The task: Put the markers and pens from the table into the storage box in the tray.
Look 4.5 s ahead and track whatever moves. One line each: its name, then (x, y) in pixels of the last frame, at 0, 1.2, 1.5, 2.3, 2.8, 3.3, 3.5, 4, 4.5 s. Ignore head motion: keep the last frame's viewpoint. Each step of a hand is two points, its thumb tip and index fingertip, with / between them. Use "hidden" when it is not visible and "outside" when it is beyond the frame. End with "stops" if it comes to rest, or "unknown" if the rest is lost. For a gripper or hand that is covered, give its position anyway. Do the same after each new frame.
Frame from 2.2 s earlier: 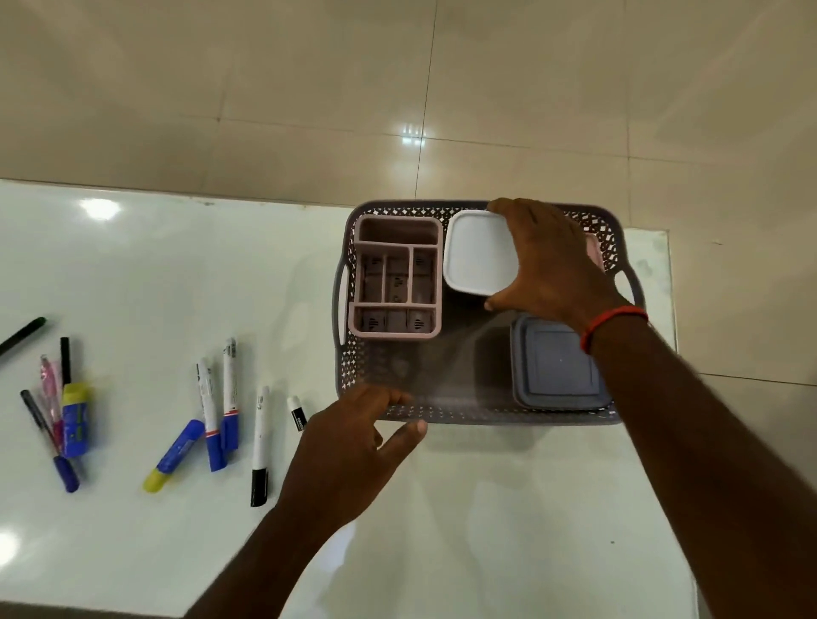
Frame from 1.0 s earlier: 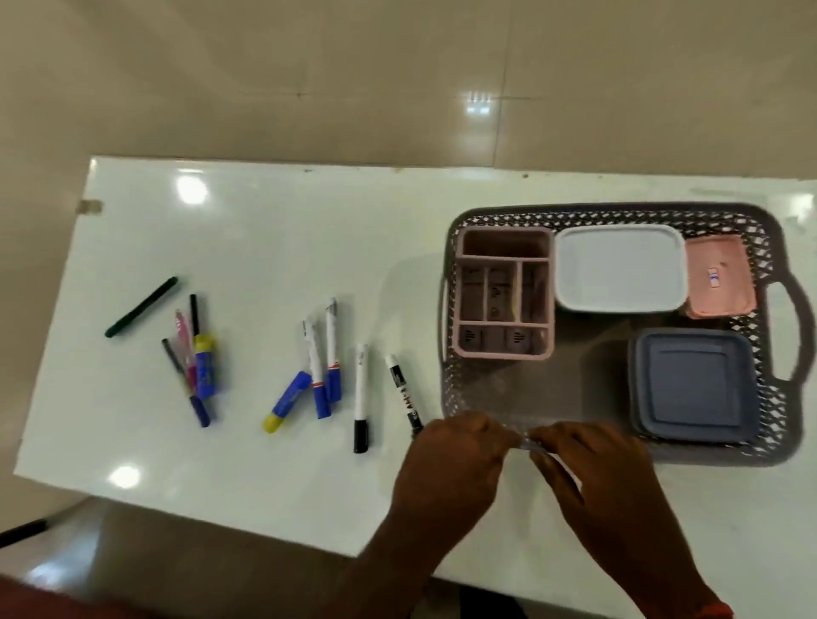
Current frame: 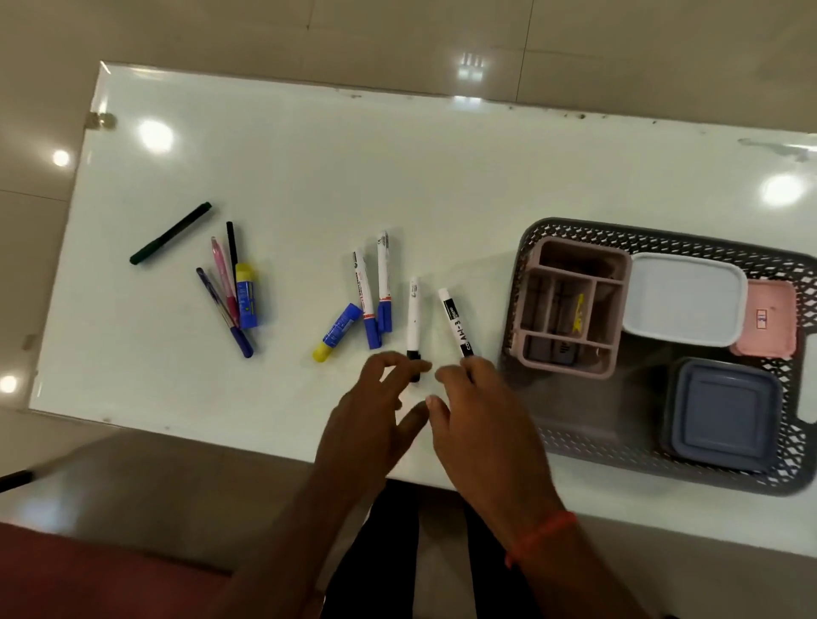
white marker with black cap: (414, 325) (490, 354) (524, 370) (540, 347) (570, 348) (596, 367) stops
black marker with printed label: (457, 327) (619, 389) (644, 392) (621, 368) (616, 362) (622, 361) stops
left hand: (434, 407)/(430, 365) (482, 382)/(456, 366) (533, 390)/(517, 361) (582, 357)/(574, 328) (603, 362)/(592, 330) (629, 392)/(619, 340) (588, 387)/(573, 353) (416, 358)/(408, 341) (400, 373)/(375, 332)
right hand: (424, 391)/(433, 359) (609, 433)/(659, 383) (650, 412)/(667, 390) (611, 368)/(629, 332) (605, 374)/(625, 343) (624, 394)/(661, 358) (590, 446)/(606, 432) (413, 388)/(415, 380) (365, 308)/(375, 288)

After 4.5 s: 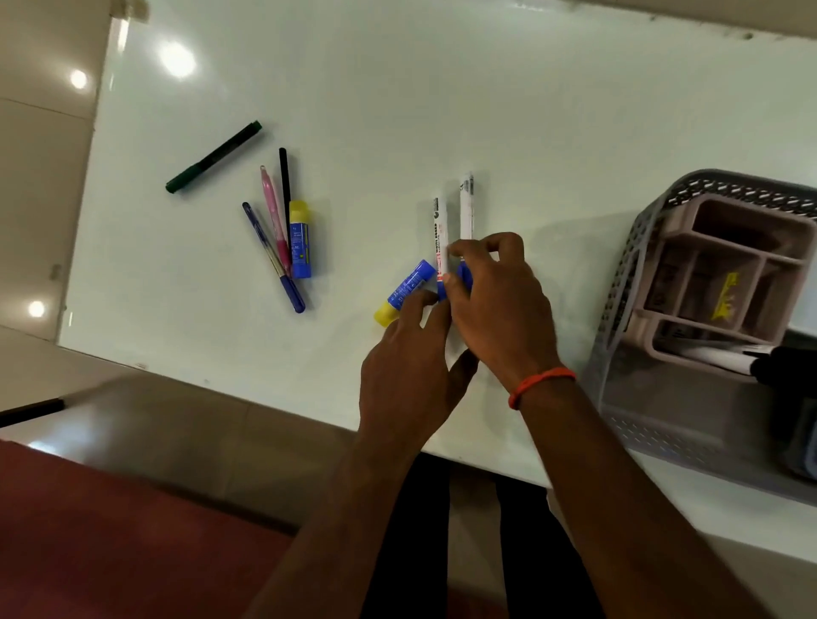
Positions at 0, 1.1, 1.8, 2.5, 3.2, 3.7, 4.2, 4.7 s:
white marker with blue cap: (440, 245) (554, 321) (739, 339) (762, 365) (728, 364) stops
white marker with blue cap: (466, 223) (678, 382) (760, 357) (736, 360) (720, 378) stops
blue glue stick with yellow cap: (405, 291) (405, 291) (405, 291) (405, 291) (405, 291) (405, 291) (405, 291) (396, 309)
left hand: (482, 349)/(452, 297) (531, 333)/(525, 315) (746, 341)/(744, 304) (768, 397)/(755, 339) (695, 386)/(680, 323) (439, 338)/(429, 320) (316, 280)/(286, 187) (311, 282)/(327, 199)
right hand: (447, 268)/(457, 244) (692, 404)/(717, 385) (792, 375)/outside (768, 383)/(790, 342) (777, 439)/outside (463, 453)/(469, 430) (367, 330)/(373, 272) (375, 315)/(384, 303)

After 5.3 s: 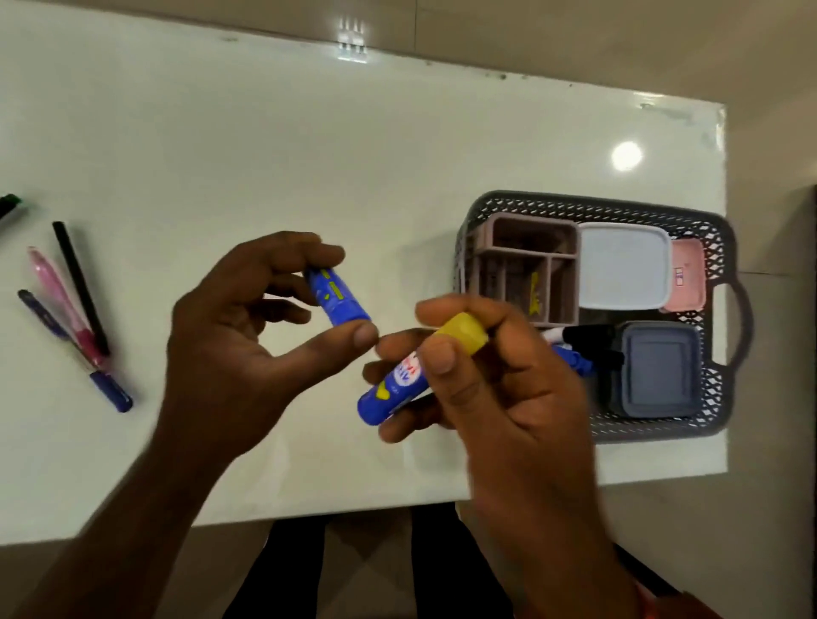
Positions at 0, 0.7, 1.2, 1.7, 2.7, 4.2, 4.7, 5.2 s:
blue glue stick with yellow cap: (419, 370) (571, 253) (552, 280) (540, 271) hidden hidden (529, 269) (529, 269)
blue glue stick with yellow cap: (337, 296) (492, 273) (530, 292) stops
blue-capped ballpoint pen: (75, 351) (75, 351) (75, 351) (75, 351) (75, 351) (54, 325) (117, 234) (409, 198)
pink pen: (64, 304) (64, 304) (64, 304) (64, 304) (64, 304) (110, 259) (344, 260) (695, 185)
left hand: (366, 323)/(328, 252) (515, 289)/(505, 253) (551, 313)/(557, 253) (446, 300)/(449, 291) (94, 377)/(91, 371) outside outside (411, 183)/(412, 162)
right hand: (431, 325)/(418, 311) (561, 241)/(559, 225) (618, 251)/(606, 243) (546, 280)/(536, 244) (165, 364)/(188, 363) (74, 311)/(100, 314) (273, 271)/(290, 246) (744, 176)/(766, 153)

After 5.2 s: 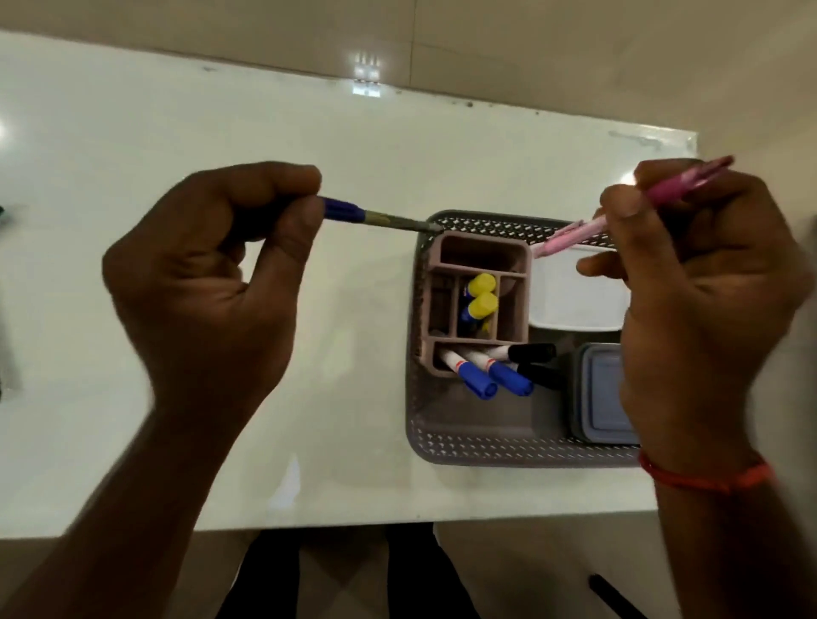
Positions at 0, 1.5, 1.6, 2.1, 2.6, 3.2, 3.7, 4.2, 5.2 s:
blue-capped ballpoint pen: (357, 214) (534, 235) stops
pink pen: (632, 207) (539, 245) stops
thin black pen: (53, 300) (53, 300) (53, 300) (53, 300) outside outside (67, 282) (364, 282) (427, 198)
green-capped pen: outside outside outside outside outside (23, 271) (193, 262) (497, 267) (445, 237)

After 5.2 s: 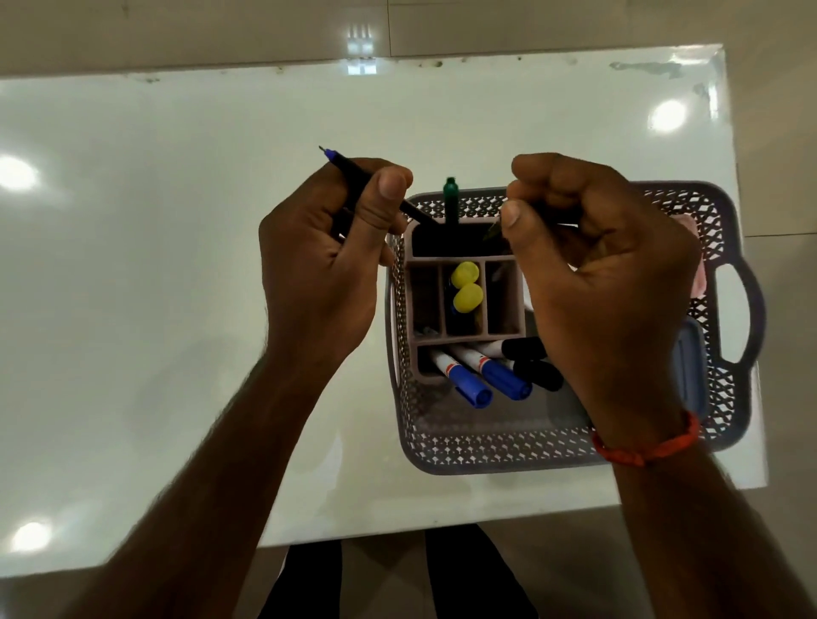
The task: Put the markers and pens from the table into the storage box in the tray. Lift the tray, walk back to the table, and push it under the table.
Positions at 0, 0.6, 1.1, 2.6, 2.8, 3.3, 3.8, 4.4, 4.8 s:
gray perforated tray: (562, 383) (562, 383) (562, 383) (645, 533) hidden hidden hidden hidden hidden
thin black pen: (377, 189) (673, 116) stops
left hand: (380, 168)/(401, 185) (439, 205)/(406, 152) (397, 317)/(349, 283) unknown
right hand: (526, 197)/(535, 161) (607, 263)/(610, 241) (744, 285)/(769, 239) unknown

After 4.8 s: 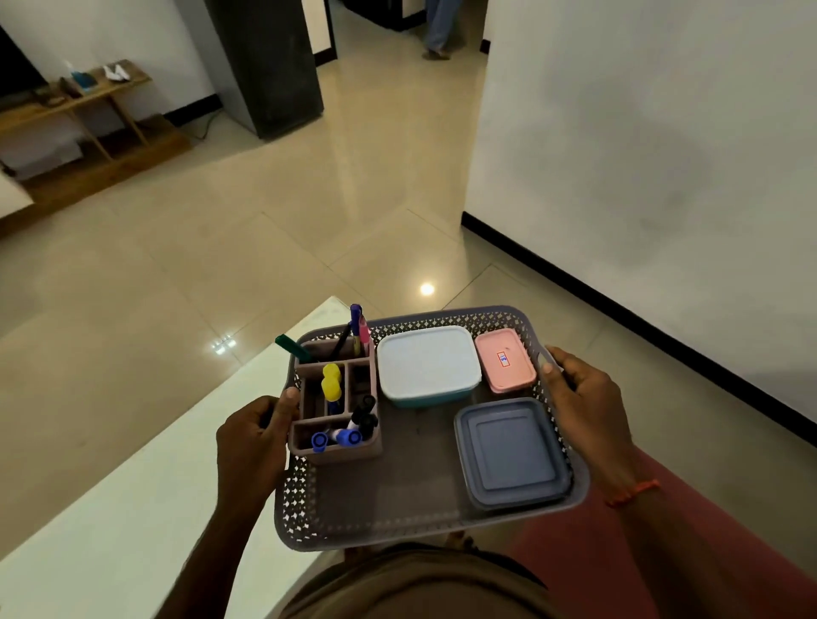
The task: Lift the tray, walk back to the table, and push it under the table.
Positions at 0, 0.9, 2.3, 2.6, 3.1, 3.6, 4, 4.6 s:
gray perforated tray: (426, 425) (505, 343) (571, 199) (560, 178) (517, 143) (485, 108) (459, 87) (388, 73)
left hand: (288, 388)/(297, 422) (392, 299)/(396, 328) (470, 182)/(479, 206) (465, 174)/(474, 196) (435, 151)/(451, 164) (417, 129)/(433, 137) (405, 109)/(417, 123) (341, 102)/(354, 114)
right hand: (547, 360)/(541, 343) (617, 302)/(612, 293) (647, 169)/(637, 160) (627, 140)/(616, 136) (567, 106)/(559, 103) (514, 75)/(506, 71) (477, 54)/(468, 53) (398, 36)/(390, 36)

